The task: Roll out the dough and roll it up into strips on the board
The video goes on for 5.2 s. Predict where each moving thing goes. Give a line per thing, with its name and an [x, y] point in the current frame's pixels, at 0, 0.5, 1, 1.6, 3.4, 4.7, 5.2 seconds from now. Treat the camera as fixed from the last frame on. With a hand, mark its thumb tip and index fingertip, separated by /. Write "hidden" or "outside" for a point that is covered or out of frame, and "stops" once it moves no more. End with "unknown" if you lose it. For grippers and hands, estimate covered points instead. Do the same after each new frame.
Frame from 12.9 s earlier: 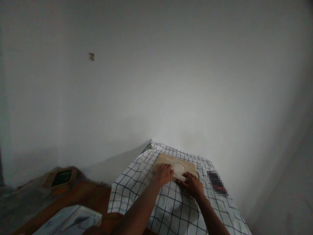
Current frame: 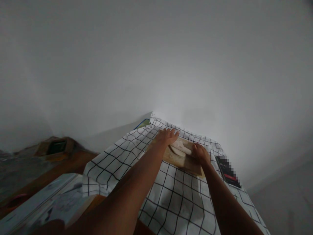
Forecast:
pale rolling pin: [184, 149] [183, 148] [182, 150] [179, 154] [183, 149] [174, 156] [173, 158]
left hand: [179, 133]/[175, 133] [178, 134]/[176, 134] [175, 140]/[174, 138] [173, 142]/[172, 139] [173, 141]/[173, 141] [176, 150]/[173, 136] [176, 143]/[174, 141]

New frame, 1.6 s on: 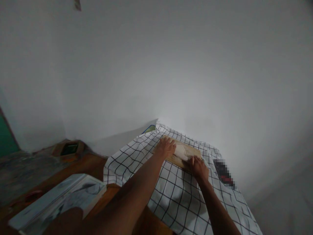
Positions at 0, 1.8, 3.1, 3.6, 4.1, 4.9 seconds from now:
pale rolling pin: [181, 156] [184, 153] [177, 158] [176, 160] [183, 155] [183, 152]
left hand: [176, 146]/[175, 143] [176, 145]/[176, 145] [179, 153]/[176, 140] [179, 146]/[177, 145] [175, 142]/[174, 144] [179, 142]/[179, 141]

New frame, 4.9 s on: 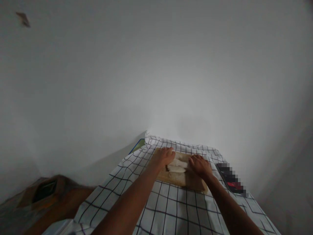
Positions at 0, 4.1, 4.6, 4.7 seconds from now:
pale rolling pin: [181, 164] hidden [176, 169] [176, 169]

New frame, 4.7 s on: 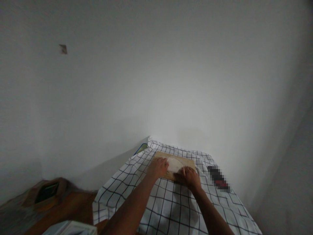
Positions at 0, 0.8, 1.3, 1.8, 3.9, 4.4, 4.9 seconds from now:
pale rolling pin: [174, 169] [176, 164] [176, 163] [176, 164] [175, 172] [176, 167] [175, 171]
left hand: [167, 163]/[167, 161] [171, 153]/[168, 152] [171, 151]/[167, 151] [170, 154]/[167, 154] [166, 165]/[165, 163] [168, 163]/[168, 163] [167, 164]/[167, 162]

